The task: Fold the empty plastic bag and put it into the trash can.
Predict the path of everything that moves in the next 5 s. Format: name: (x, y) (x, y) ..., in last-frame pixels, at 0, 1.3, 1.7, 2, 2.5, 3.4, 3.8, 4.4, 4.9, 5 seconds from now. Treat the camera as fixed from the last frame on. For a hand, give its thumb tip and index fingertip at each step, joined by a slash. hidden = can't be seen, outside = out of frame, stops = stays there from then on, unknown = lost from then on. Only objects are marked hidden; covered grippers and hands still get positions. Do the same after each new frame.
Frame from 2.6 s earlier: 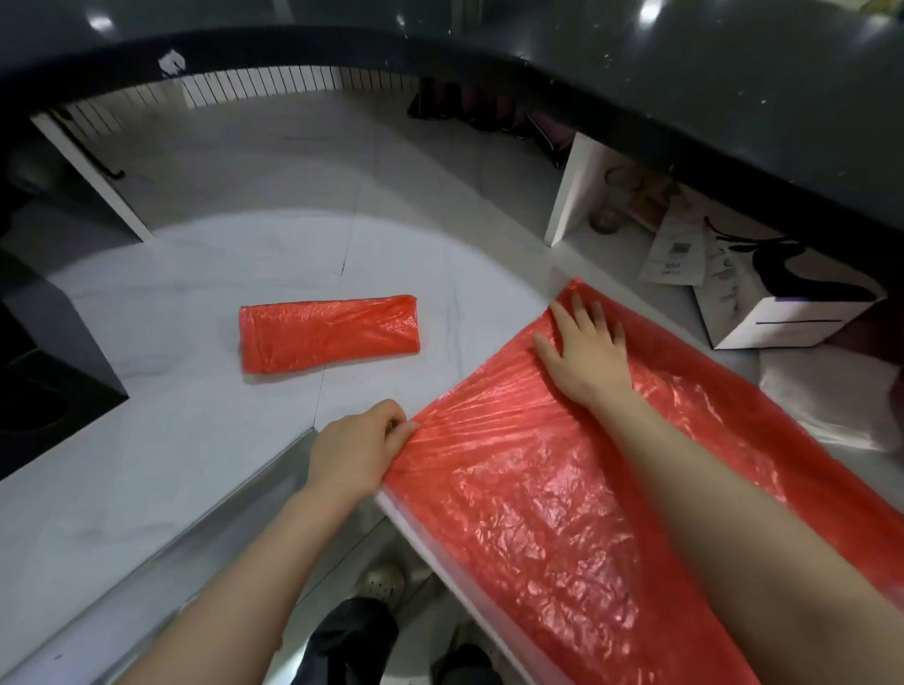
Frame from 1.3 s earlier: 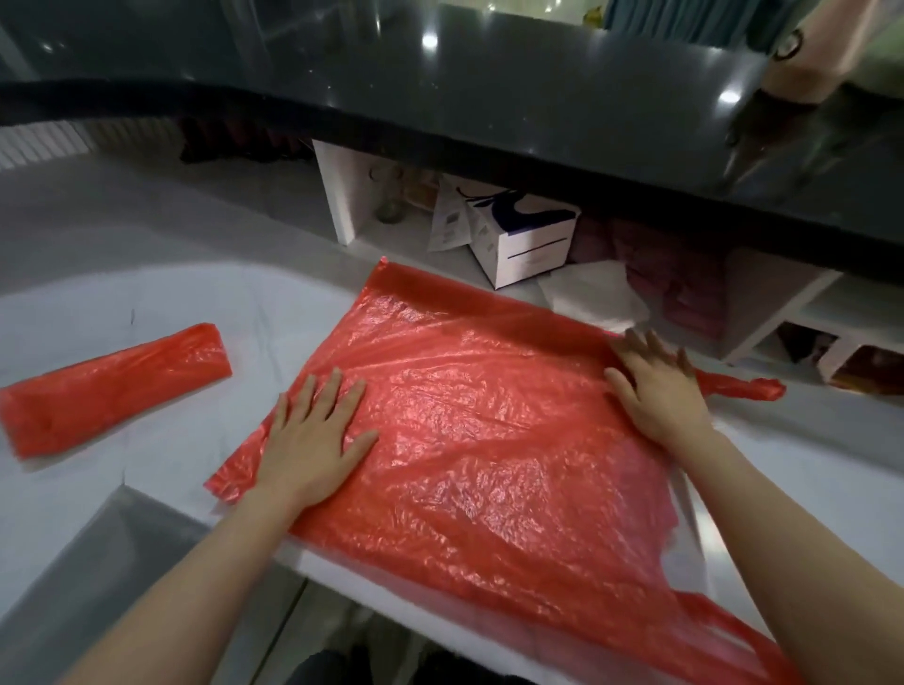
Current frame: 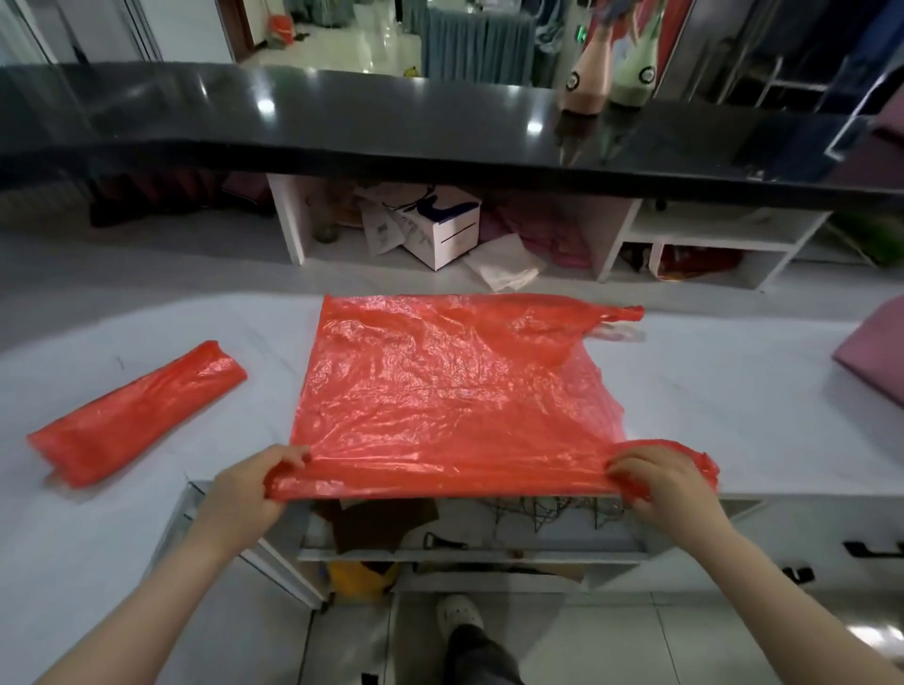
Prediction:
red plastic bag with handles: (459, 395) (397, 330) (422, 351) (447, 344) (494, 349) (500, 346) (500, 333) (489, 341) (486, 351) (481, 349)
left hand: (289, 495)/(305, 469) (180, 346)/(215, 356) (280, 386)/(284, 396) (299, 368)/(305, 391) (350, 401)/(350, 398) (379, 369)/(355, 321) (454, 327)/(437, 284) (456, 351)/(431, 301) (408, 344)/(383, 316) (400, 347)/(375, 321)
right hand: (628, 504)/(609, 474) (518, 306)/(517, 320) (525, 344)/(534, 339) (555, 336)/(561, 332) (629, 342)/(621, 343) (611, 400)/(615, 375) (605, 373)/(591, 319) (498, 330)/(493, 300) (564, 312)/(574, 289) (557, 319)/(561, 295)

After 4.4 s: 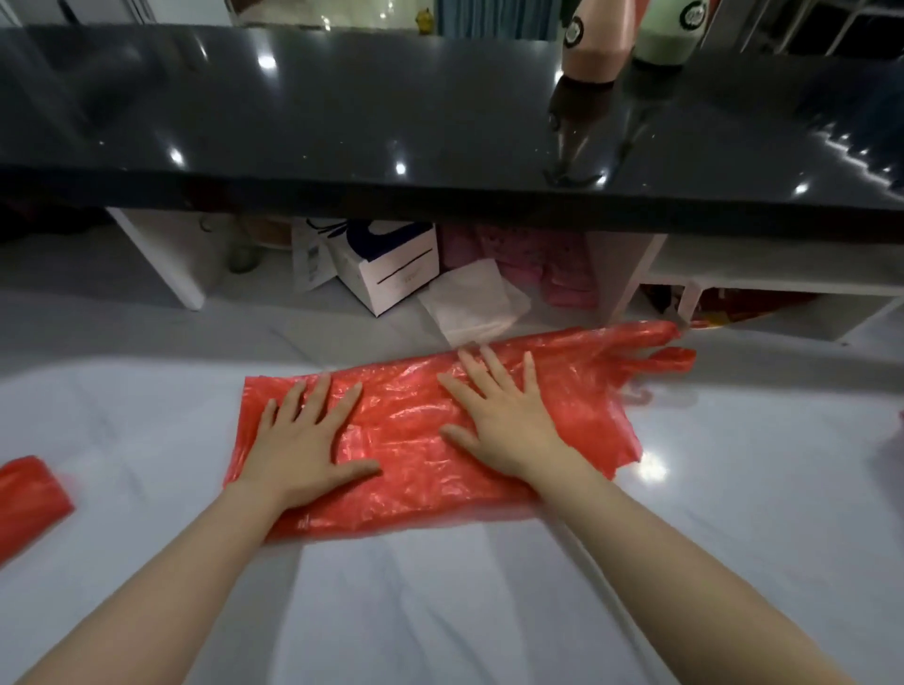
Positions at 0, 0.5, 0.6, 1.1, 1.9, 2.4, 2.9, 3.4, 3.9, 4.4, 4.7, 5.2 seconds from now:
red plastic bag with handles: (431, 438) (427, 450) (416, 453) (334, 478) (382, 571) (388, 528) (397, 526) (395, 536) (406, 529) (412, 538) (403, 567) (413, 544)
left hand: (376, 461)/(352, 377) (305, 453)/(289, 394) (293, 459)/(276, 402) (202, 528)/(172, 474) (202, 681)/(249, 618) (274, 642)/(295, 613) (312, 605)/(294, 544) outside/(343, 591) (310, 595)/(310, 594) (340, 631)/(363, 557) outside/(339, 582) (321, 575)/(322, 547)
right hand: (443, 423)/(444, 370) (544, 388)/(562, 350) (529, 410)/(538, 369) (415, 550)/(418, 481) outside/(355, 674) outside (452, 663)/(472, 656) outside/(463, 613) (508, 610)/(510, 665) (445, 665)/(484, 586) outside/(483, 639) (516, 603)/(522, 670)

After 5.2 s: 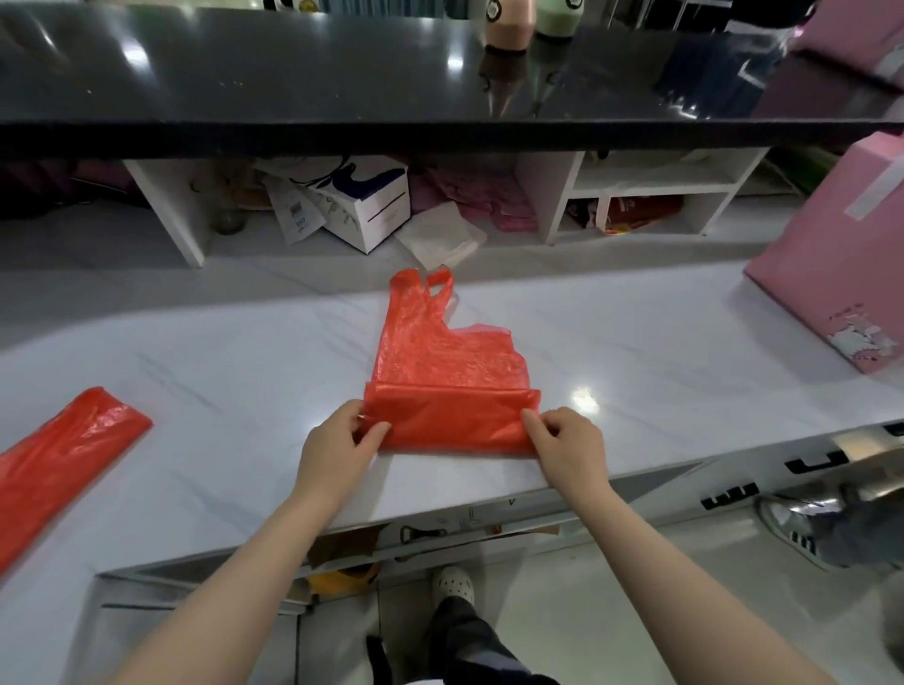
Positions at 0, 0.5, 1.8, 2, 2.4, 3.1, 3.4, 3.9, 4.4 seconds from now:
red plastic bag with handles: (449, 388) (447, 399) (465, 417) (466, 422) (478, 410) (477, 384) (463, 372) (404, 336) (195, 402)
left hand: (386, 423)/(379, 408) (410, 430)/(393, 400) (390, 427)/(388, 371) (406, 429)/(408, 402) (407, 421)/(423, 419) (457, 404)/(449, 348) (459, 402)/(441, 336) (340, 342)/(349, 346) (140, 431)/(87, 395)
right hand: (528, 411)/(540, 449) (483, 483)/(489, 405) (523, 461)/(532, 407) (542, 452)/(529, 422) (537, 407)/(551, 399) (531, 352)/(537, 345) (488, 399)/(477, 351) (448, 312)/(458, 300) (258, 347)/(240, 328)

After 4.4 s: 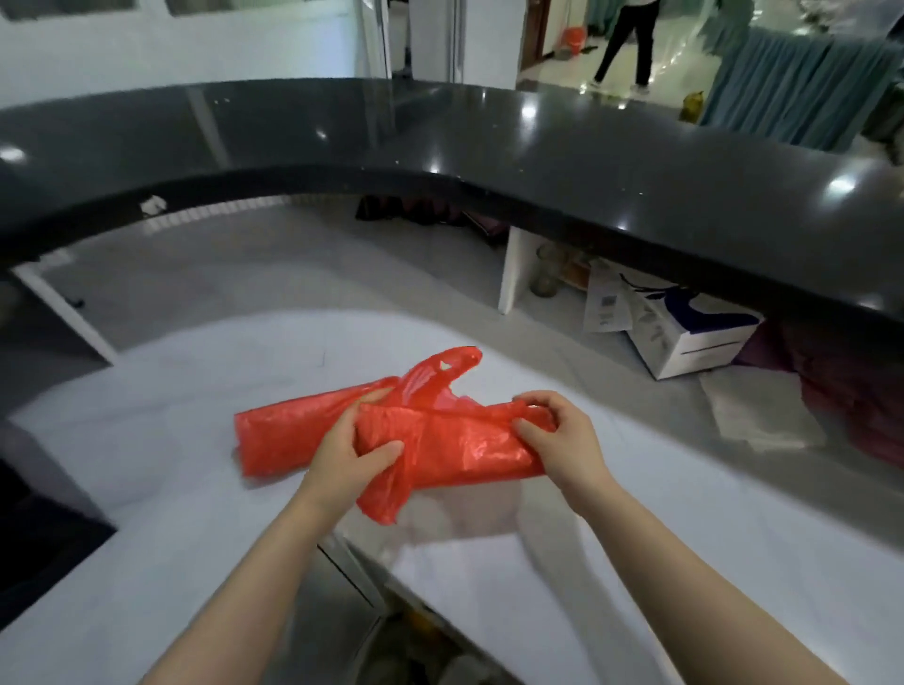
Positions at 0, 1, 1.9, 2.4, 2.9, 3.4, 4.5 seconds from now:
red plastic bag with handles: (449, 445) (332, 423) (388, 464) outside hidden hidden hidden
folded red plastic bag: (299, 429) hidden hidden outside hidden hidden hidden
left hand: (407, 447)/(393, 396) (302, 415)/(277, 437) (357, 447)/(348, 412) outside/(709, 656) unknown
right hand: (517, 424)/(515, 403) (390, 400)/(367, 397) (430, 466)/(435, 449) outside unknown

